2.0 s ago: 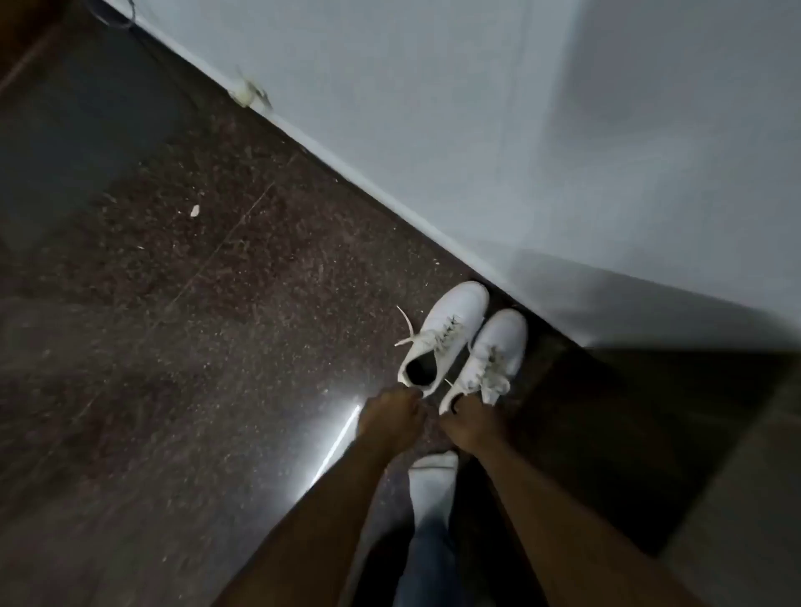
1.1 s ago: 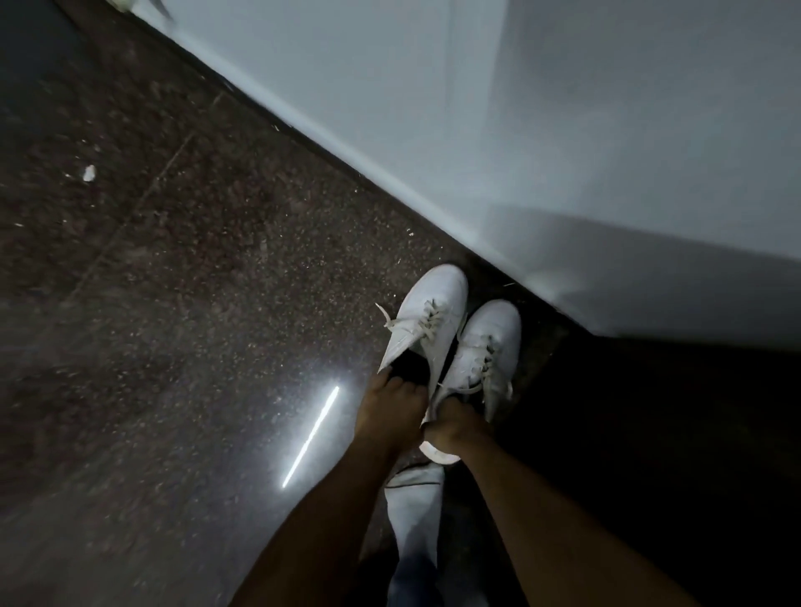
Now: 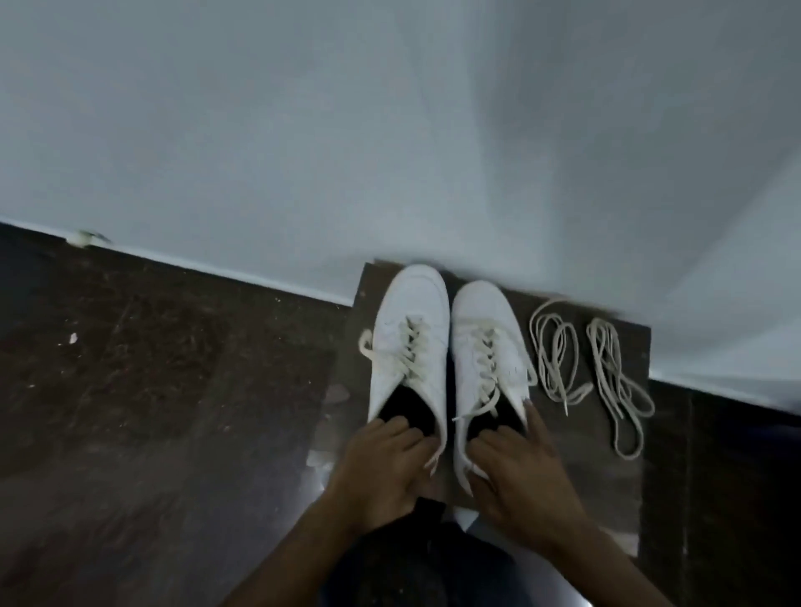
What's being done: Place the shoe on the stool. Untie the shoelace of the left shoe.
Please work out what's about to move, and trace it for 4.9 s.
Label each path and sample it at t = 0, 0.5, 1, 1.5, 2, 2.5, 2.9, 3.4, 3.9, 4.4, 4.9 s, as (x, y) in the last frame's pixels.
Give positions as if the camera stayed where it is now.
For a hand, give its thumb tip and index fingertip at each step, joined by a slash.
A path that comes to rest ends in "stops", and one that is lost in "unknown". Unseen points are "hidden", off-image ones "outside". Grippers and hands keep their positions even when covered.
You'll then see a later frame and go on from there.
white sneaker: (408, 363) (413, 375) (415, 397) (415, 390) (413, 402) stops
white sneaker: (489, 375) (487, 391) (489, 417) (488, 427) stops
off-white shoelace: (408, 349) (412, 355) (415, 376) (422, 353) (412, 371) (419, 361) (418, 365) (408, 377) (408, 382) (411, 364) (408, 377)
left hand: (425, 470)/(431, 451) (441, 450)/(428, 457) (440, 479)/(412, 468) (409, 402)/(421, 375) (367, 379)/(382, 387) (397, 393)/(401, 391) (409, 410)/(412, 407) (362, 382)/(377, 395) (367, 394)/(381, 404) (394, 405)/(373, 362) (386, 429)/(376, 427)
right hand: (475, 473)/(487, 475) (461, 471)/(480, 482) (443, 491)/(474, 509) (430, 441)/(437, 416) (428, 422)/(445, 419) (438, 433)/(445, 430) (427, 450)/(435, 439) (382, 486)/(398, 458) (377, 477)/(399, 450) (375, 478)/(396, 452) (424, 435)/(411, 416)

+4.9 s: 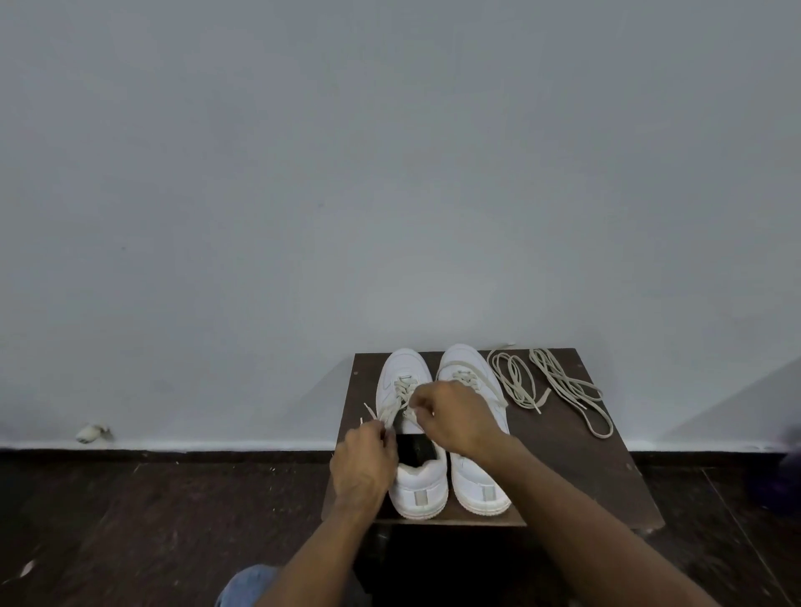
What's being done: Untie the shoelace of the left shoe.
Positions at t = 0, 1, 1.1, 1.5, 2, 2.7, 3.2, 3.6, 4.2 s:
left hand: (390, 423)/(384, 436) (384, 429)/(380, 434) (384, 429)/(380, 434) (378, 432)/(376, 435) (384, 430)/(379, 431) (383, 431)/(379, 432) (379, 434)/(373, 425) (391, 396)/(395, 392) (385, 404)/(386, 408)
right hand: (419, 407)/(408, 403) (405, 396)/(413, 400) (426, 367)/(434, 378) (392, 408)/(399, 402) (449, 353)/(449, 348) (422, 387)/(422, 384) (382, 484)/(392, 466) (377, 501)/(391, 469) (377, 499)/(389, 464)

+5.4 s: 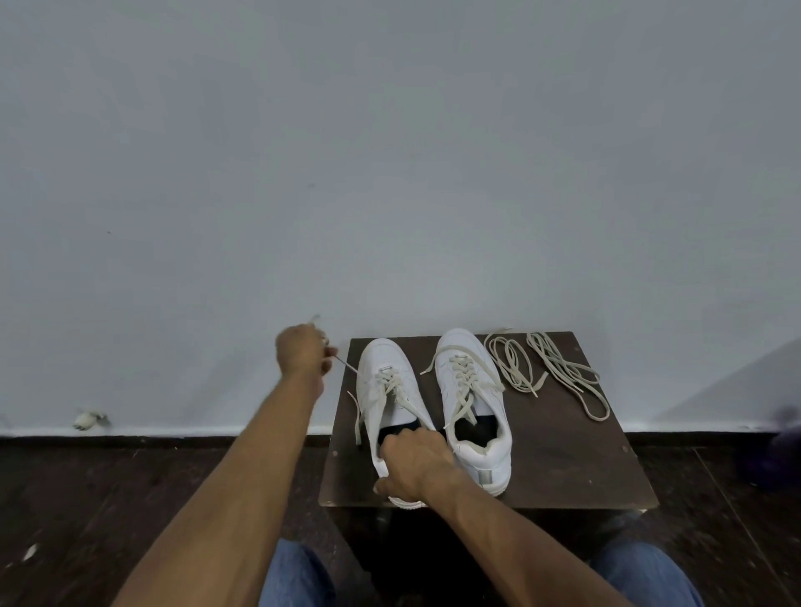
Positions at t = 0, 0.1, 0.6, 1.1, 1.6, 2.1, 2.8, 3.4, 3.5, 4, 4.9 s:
left hand: (310, 335)/(320, 327) (297, 326)/(307, 320) (386, 415)/(373, 425) (370, 420)/(368, 421) (368, 423)/(368, 426) (367, 422)/(368, 423) (369, 419)/(366, 420) (375, 403)/(369, 388) (378, 389)/(379, 370) (368, 370)/(372, 372) (378, 384)/(374, 390)
right hand: (376, 481)/(391, 449) (376, 481)/(392, 449) (385, 487)/(390, 466) (384, 400)/(387, 388) (394, 390)/(387, 372) (430, 331)/(425, 336) (407, 340)/(409, 353) (382, 476)/(393, 453) stops

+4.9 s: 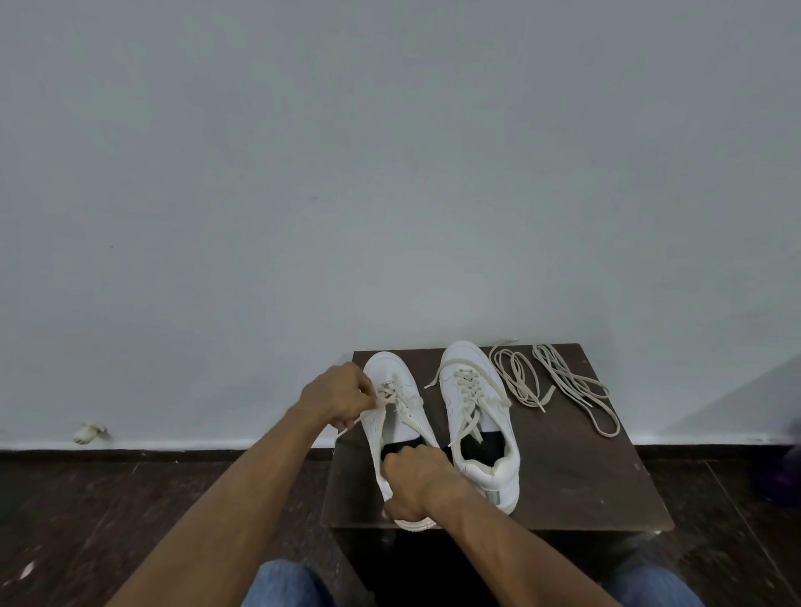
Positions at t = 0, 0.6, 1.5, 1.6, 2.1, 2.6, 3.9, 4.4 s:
left hand: (381, 400)/(376, 406) (391, 379)/(369, 373) (367, 371)/(354, 349) (384, 399)/(363, 374) (368, 421)/(370, 434) (368, 423)/(370, 434) (370, 424)/(370, 429) (370, 428)/(368, 440)
right hand: (385, 503)/(395, 468) (386, 502)/(395, 468) (384, 503)/(395, 470) (383, 504)/(395, 470) (387, 398)/(386, 395) (437, 368)/(428, 369) (427, 335)/(427, 348) (370, 472)/(388, 466)

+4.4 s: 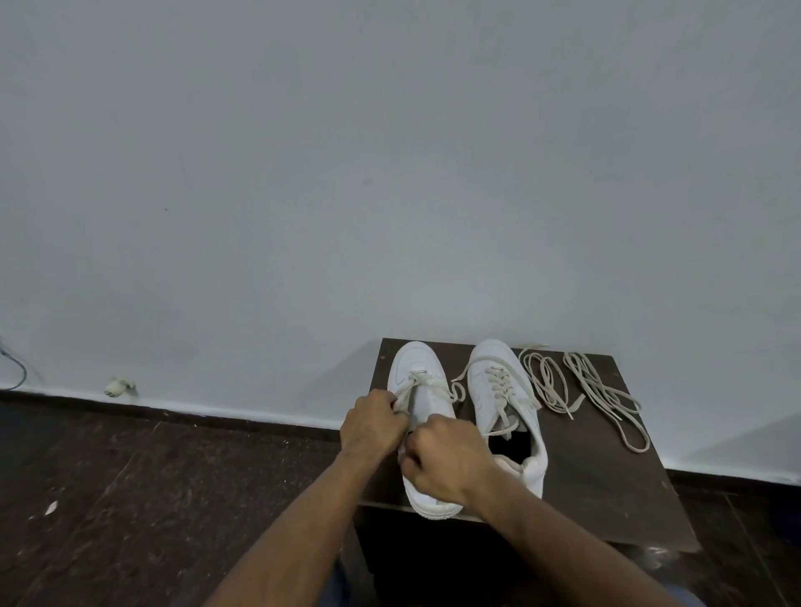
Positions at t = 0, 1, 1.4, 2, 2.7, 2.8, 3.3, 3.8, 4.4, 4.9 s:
off-white shoelace: (419, 384) (425, 380) (418, 377) (416, 364) (422, 378) (419, 374) (406, 369) (405, 377) (414, 374) (399, 376)
left hand: (400, 412)/(398, 423) (406, 377)/(412, 372) (418, 367)/(423, 369) (379, 306)/(387, 305) (412, 375)/(411, 376) (405, 363)/(413, 368) (403, 367)/(387, 342) (392, 410)/(397, 418) stops
right hand: (400, 453)/(416, 450) (404, 482)/(418, 455) (405, 479)/(415, 451) (406, 476)/(415, 451) (406, 475)/(414, 451) (406, 477)/(414, 450) (403, 476)/(416, 450) (419, 405)/(413, 410) (454, 358)/(447, 363) (420, 369)/(422, 367)

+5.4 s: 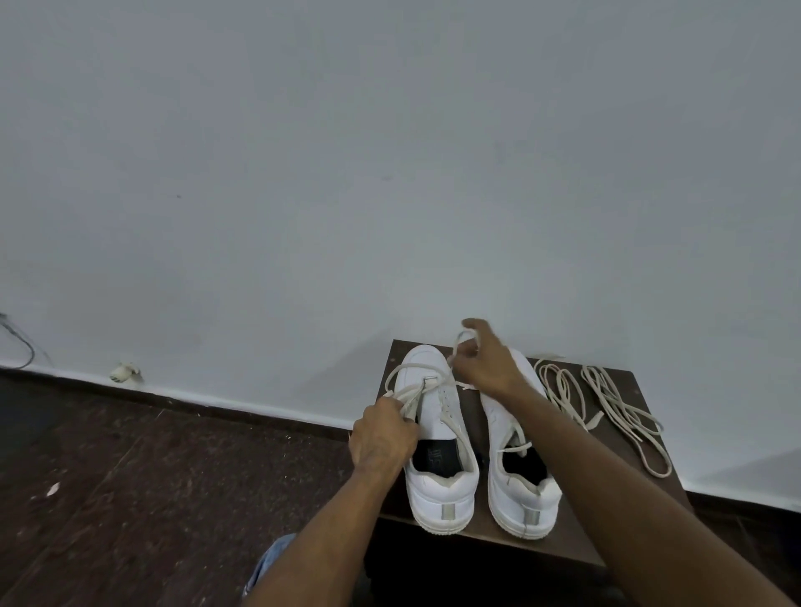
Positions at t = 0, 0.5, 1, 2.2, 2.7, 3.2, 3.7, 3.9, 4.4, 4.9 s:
off-white shoelace: (434, 377) (426, 381) (426, 383) (452, 374) (452, 390) (489, 292) (565, 295) (639, 315) (601, 488) (589, 482)
left hand: (401, 420)/(406, 424) (403, 420)/(405, 422) (405, 420)/(407, 422) (413, 416)/(410, 413) (412, 414)/(409, 410) (417, 415)/(411, 411) (416, 414)/(409, 411) (413, 418)/(409, 417) (412, 418)/(408, 418) (465, 472)/(443, 429)
right hand: (453, 359)/(456, 333) (464, 352)/(459, 363) (446, 389)/(449, 393) (451, 353)/(454, 363) (443, 380)/(459, 383) (462, 255)/(469, 284) (555, 254)/(561, 285) (625, 268)/(608, 296) (587, 452)/(607, 480) (580, 497)/(582, 457)

